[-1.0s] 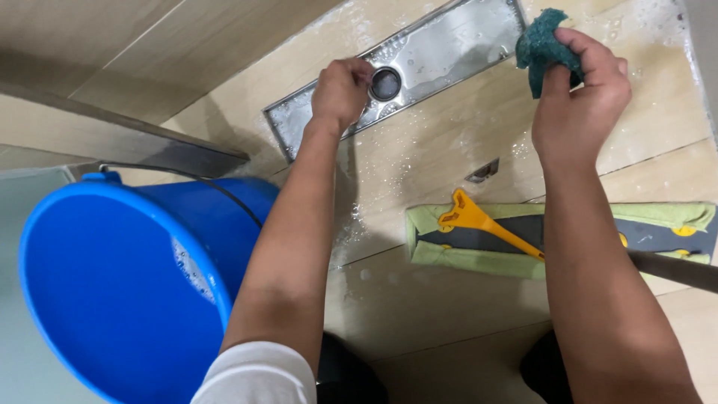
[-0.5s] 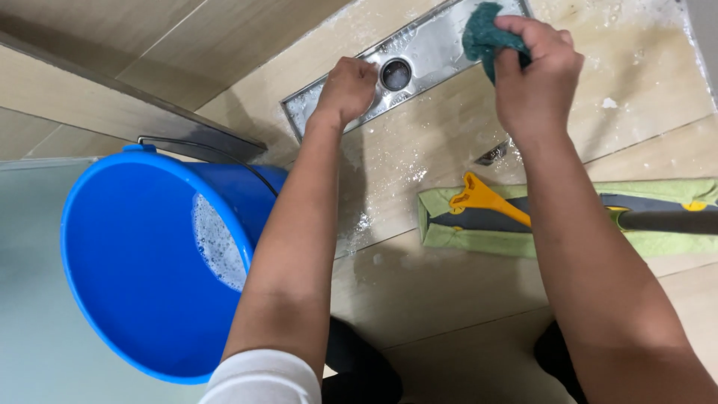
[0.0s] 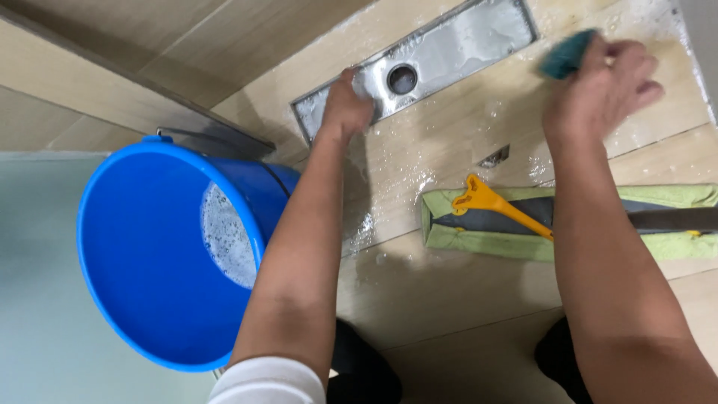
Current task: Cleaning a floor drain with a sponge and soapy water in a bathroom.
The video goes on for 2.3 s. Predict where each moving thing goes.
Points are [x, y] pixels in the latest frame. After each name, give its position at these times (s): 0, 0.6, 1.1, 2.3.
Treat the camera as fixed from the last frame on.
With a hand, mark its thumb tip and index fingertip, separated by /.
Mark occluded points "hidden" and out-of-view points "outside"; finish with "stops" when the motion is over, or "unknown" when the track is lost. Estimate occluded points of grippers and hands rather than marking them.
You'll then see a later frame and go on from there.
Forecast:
dark green scouring sponge: [567, 55] [580, 104] stops
small metal scraper blade: [494, 156] [494, 156] [494, 156] [487, 123]
left hand: [361, 94]/[358, 86] [331, 117]/[337, 117] [347, 151]/[339, 142] [351, 147]/[356, 139]
right hand: [577, 74]/[587, 45] [406, 99]/[404, 97] unknown

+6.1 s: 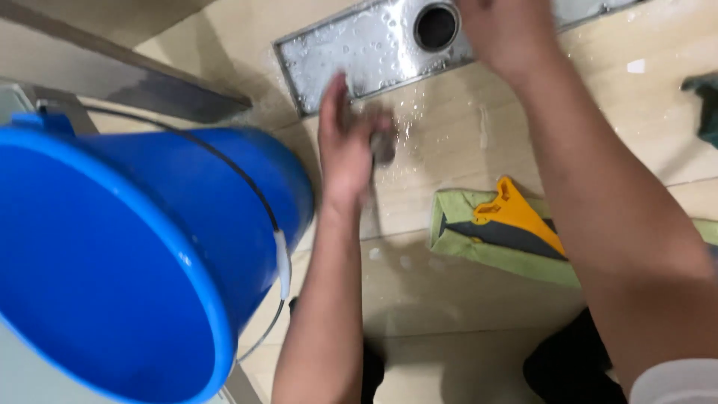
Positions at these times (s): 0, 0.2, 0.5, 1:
round metal drain insert: [383, 146] [361, 72] [357, 49] [463, 15]
left hand: [371, 114]/[344, 73] [350, 27]/outside [331, 14]/outside [417, 113]/[420, 68]

